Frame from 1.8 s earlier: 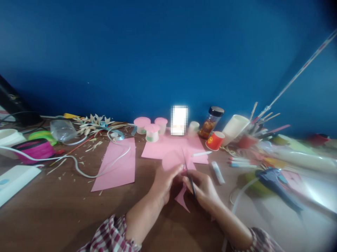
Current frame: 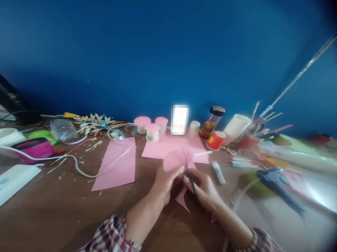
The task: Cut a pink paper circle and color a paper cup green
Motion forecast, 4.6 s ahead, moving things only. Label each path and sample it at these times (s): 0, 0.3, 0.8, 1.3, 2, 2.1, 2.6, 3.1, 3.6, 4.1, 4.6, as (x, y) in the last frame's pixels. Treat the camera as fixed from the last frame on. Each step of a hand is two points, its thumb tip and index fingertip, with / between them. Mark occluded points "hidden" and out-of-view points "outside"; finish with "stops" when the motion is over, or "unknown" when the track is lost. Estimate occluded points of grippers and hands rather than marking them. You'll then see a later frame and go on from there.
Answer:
right hand: (184, 178)/(181, 177) (184, 178)/(181, 178) (184, 178)/(181, 176) (184, 178)/(182, 177) (183, 179)/(180, 177) (183, 178)/(180, 177) (184, 179)/(181, 177) (184, 179)/(182, 178) (185, 179)/(184, 180) (184, 179)/(182, 178) (184, 179)/(186, 182)

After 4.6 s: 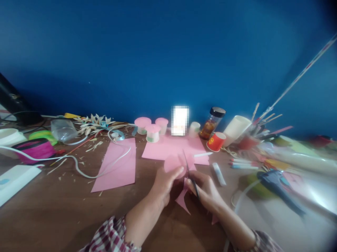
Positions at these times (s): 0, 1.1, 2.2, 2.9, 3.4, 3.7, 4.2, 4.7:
right hand: (184, 180)/(186, 184) (185, 180)/(185, 184) (185, 181)/(190, 187) (186, 181)/(185, 183) (186, 181)/(186, 184) (185, 182)/(192, 188) (187, 181)/(187, 187) (185, 183)/(188, 186)

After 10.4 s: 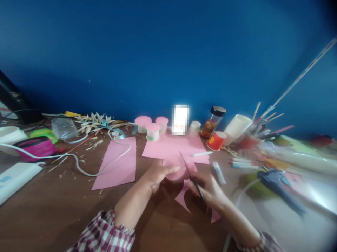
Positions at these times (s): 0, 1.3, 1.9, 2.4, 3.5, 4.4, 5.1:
right hand: (187, 181)/(193, 189) (187, 182)/(192, 190) (187, 182)/(194, 191) (186, 183)/(193, 191) (187, 182)/(192, 190) (187, 183)/(192, 191) (188, 178)/(189, 170)

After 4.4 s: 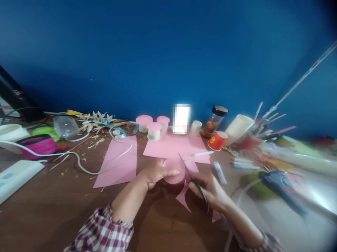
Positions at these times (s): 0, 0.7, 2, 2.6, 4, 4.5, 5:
black-handled scissors: (193, 178) (193, 174) (180, 182) (163, 193) (157, 185) stops
pink paper circle: (174, 171) (173, 167) (111, 225) (102, 226) (126, 194) (130, 201) (128, 201)
pink paper scraps: (183, 196) (183, 196) (183, 196) (183, 196) (193, 193) (193, 189) (203, 187)
left hand: (180, 172)/(180, 162) (179, 167)/(176, 159) (112, 221)/(111, 218) (106, 228)/(104, 223) (128, 193)/(128, 186) (130, 200)/(133, 194) (129, 198)/(128, 193)
right hand: (189, 183)/(193, 190) (189, 178)/(190, 170) (191, 188)/(191, 186) (170, 204)/(170, 194) (205, 196)/(184, 171) (198, 185)/(192, 186) (207, 174)/(204, 179)

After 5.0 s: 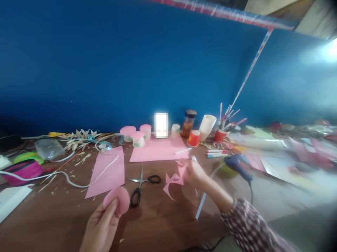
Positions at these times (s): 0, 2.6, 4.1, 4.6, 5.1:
pink paper circle: (117, 201) (151, 161) (130, 152) (130, 153) (127, 151)
pink paper scraps: (179, 177) hidden (221, 146) stops
left hand: (117, 198)/(117, 195) (152, 161)/(154, 159) (127, 152)/(130, 150) (128, 152)/(132, 148) (126, 153)/(125, 154)

